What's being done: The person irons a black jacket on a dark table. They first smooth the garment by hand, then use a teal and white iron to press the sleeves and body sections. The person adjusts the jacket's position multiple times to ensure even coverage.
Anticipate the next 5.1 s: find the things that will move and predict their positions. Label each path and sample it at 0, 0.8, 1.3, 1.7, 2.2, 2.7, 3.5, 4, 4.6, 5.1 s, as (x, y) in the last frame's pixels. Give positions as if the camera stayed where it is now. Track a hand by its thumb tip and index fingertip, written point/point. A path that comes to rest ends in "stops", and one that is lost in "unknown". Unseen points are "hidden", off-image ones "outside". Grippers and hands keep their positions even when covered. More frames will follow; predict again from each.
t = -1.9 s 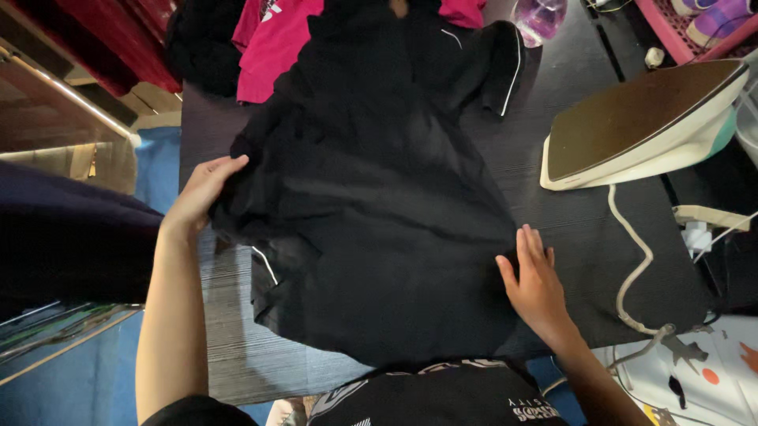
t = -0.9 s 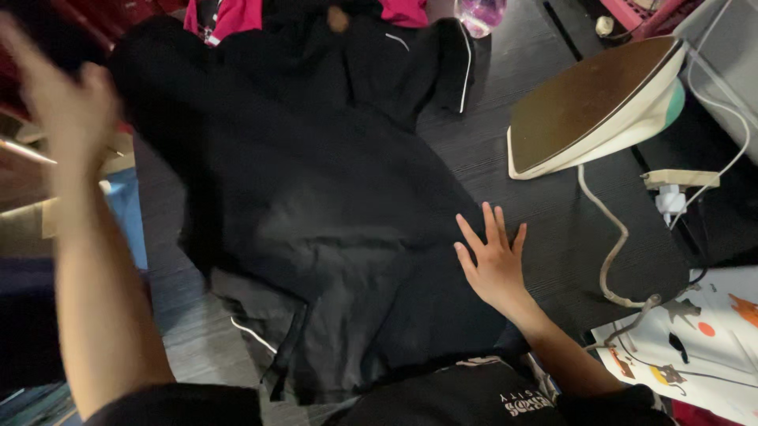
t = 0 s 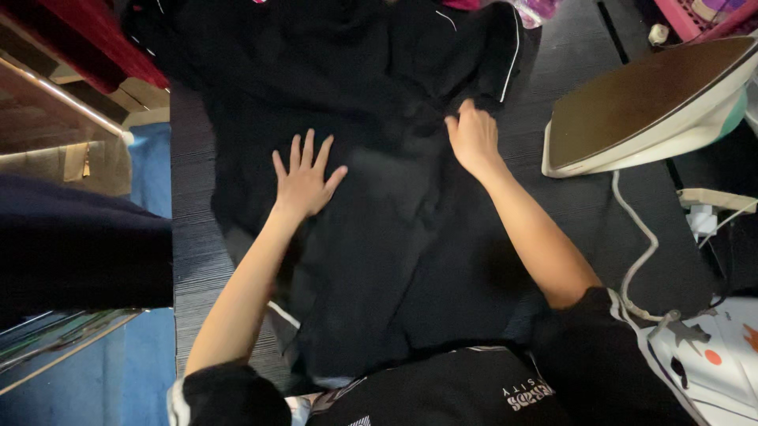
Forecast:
black jacket with white piping: (349, 154) (366, 135) (374, 138) (365, 138) stops
teal and white iron: (651, 110) (651, 110) (651, 110) (651, 110) (645, 102) (729, 110) (507, 189) (480, 205) (485, 199) (509, 180)
left hand: (344, 169)/(328, 137) (334, 253)/(334, 229) (248, 309)/(245, 307) (336, 345)/(317, 272) (405, 337)/(408, 252) (553, 196)/(527, 146) (456, 300)/(459, 296) (307, 273)/(271, 249) (297, 279)/(261, 251) (294, 281)/(259, 252)
right hand: (447, 119)/(462, 108) (464, 202)/(477, 168) (518, 211)/(523, 185) (548, 216)/(550, 201) (657, 125)/(691, 113) outside (533, 150)/(550, 158) (493, 185)/(503, 190) (486, 192)/(525, 180) (525, 171)/(536, 160)

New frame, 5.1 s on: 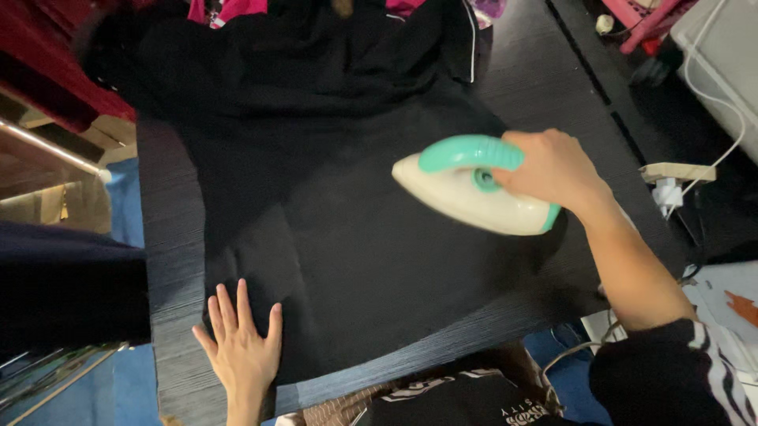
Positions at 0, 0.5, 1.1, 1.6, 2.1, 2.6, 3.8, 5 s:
teal and white iron: (477, 186) (477, 191) (479, 213) (482, 191) (484, 179) (520, 210) (526, 195) (514, 181)
left hand: (276, 307)/(237, 282) (272, 310)/(234, 283) (269, 312)/(231, 286) (270, 317)/(232, 292) (262, 285)/(234, 267) (295, 265)/(268, 233) stops
right hand: (494, 173)/(505, 160) (496, 179)/(507, 170) (499, 204)/(499, 187) (500, 180)/(517, 171) (497, 178)/(486, 118) (539, 212)/(533, 155) (549, 194)/(563, 128) (534, 179)/(534, 112)

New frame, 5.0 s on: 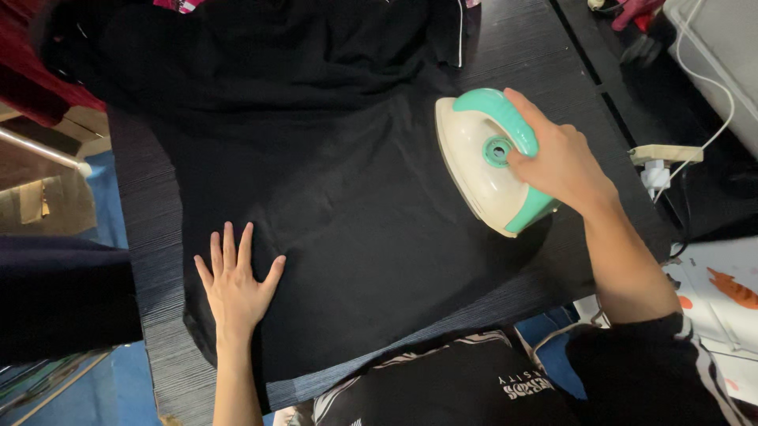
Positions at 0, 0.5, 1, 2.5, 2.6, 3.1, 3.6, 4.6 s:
teal and white iron: (494, 160) (525, 210) (486, 179) (435, 162) (438, 165) (461, 233) (423, 206) (397, 201)
right hand: (516, 158)/(514, 89) (556, 211)/(550, 148) (512, 178)/(502, 114) (458, 160)/(443, 94) (458, 161)/(441, 96) (498, 235)/(457, 203) (450, 202)/(409, 156) (402, 190)/(399, 180)

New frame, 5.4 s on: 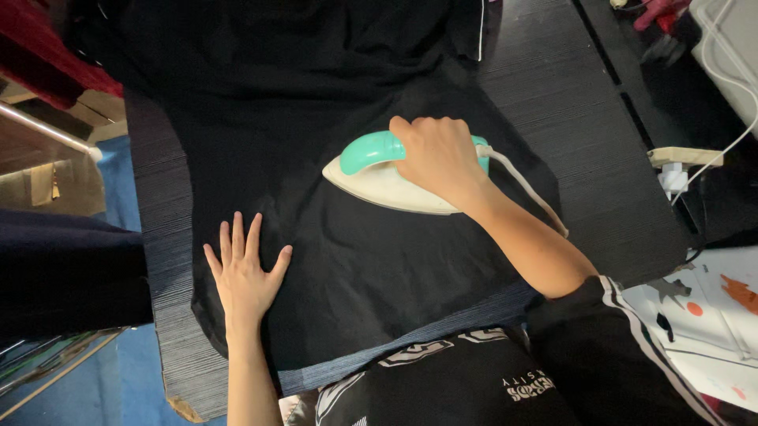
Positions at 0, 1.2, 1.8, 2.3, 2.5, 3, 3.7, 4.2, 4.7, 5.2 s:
teal and white iron: (403, 173) (392, 215) (408, 259) (398, 242) (397, 236) (409, 267) (401, 215) (435, 250) (427, 171) (429, 216)
right hand: (399, 149)/(407, 144) (397, 197)/(396, 191) (413, 265)/(399, 249) (404, 243)/(394, 228) (400, 236)/(390, 223) (414, 268)/(408, 260) (408, 201)/(400, 190) (445, 248)/(442, 230) (433, 139)/(434, 133) (435, 208)/(432, 195)

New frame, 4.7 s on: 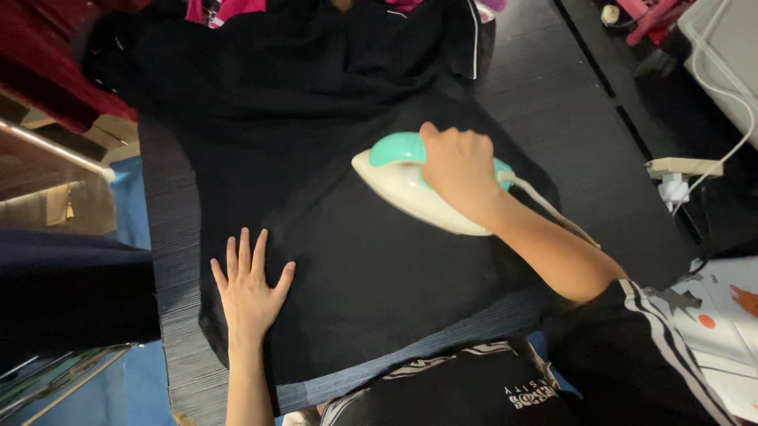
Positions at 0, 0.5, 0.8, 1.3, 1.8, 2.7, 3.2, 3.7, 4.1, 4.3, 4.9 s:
teal and white iron: (429, 183) (432, 228) (434, 244) (415, 191) (397, 190) (341, 205) (333, 209) (334, 220) (319, 213) (314, 222) (289, 221)
left hand: (292, 263)/(262, 230) (289, 265)/(259, 233) (267, 264)/(234, 239) (263, 263)/(227, 241) (266, 263)/(229, 242) (224, 266)/(192, 265) (210, 274)/(198, 281) (208, 274)/(197, 279) (208, 273)/(196, 277) (209, 273)/(197, 277) (203, 272)/(191, 273)
right hand: (435, 152)/(435, 146) (437, 219)/(434, 207) (453, 258)/(449, 230) (421, 181)/(444, 168) (400, 179)/(417, 171) (332, 201)/(348, 190) (321, 205)/(337, 191) (329, 215)/(341, 204) (307, 205)/(324, 194) (301, 217)/(311, 205) (273, 220)/(281, 205)

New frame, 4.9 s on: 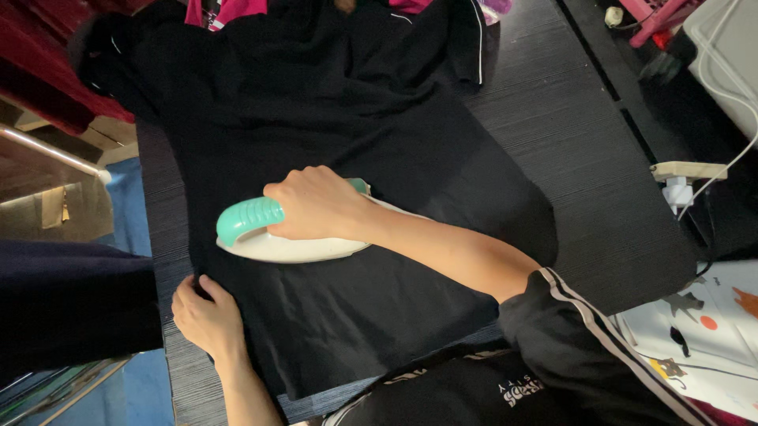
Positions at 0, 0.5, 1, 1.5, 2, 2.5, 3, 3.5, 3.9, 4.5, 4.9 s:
teal and white iron: (293, 227) (275, 225) (267, 233) (264, 248) (255, 244) (258, 273) (249, 270) (256, 283) (255, 282) (251, 292) (271, 320)
left hand: (205, 278)/(192, 279) (194, 283)/(183, 278) (193, 289)/(179, 293) (190, 309)/(182, 325) (198, 346)/(186, 355) (197, 348)/(184, 357) (203, 359)/(207, 372) (210, 367)/(211, 382) (214, 375)/(216, 397) (218, 380)/(219, 400) (217, 385)/(219, 408)
right hand: (276, 226)/(285, 211) (256, 223)/(267, 209) (249, 232)/(258, 220) (253, 248)/(254, 238) (244, 239)/(242, 231) (252, 277)/(252, 268) (245, 272)/(245, 266) (247, 288)/(246, 277) (251, 291)/(250, 280) (236, 297)/(238, 284) (247, 343)/(259, 319)

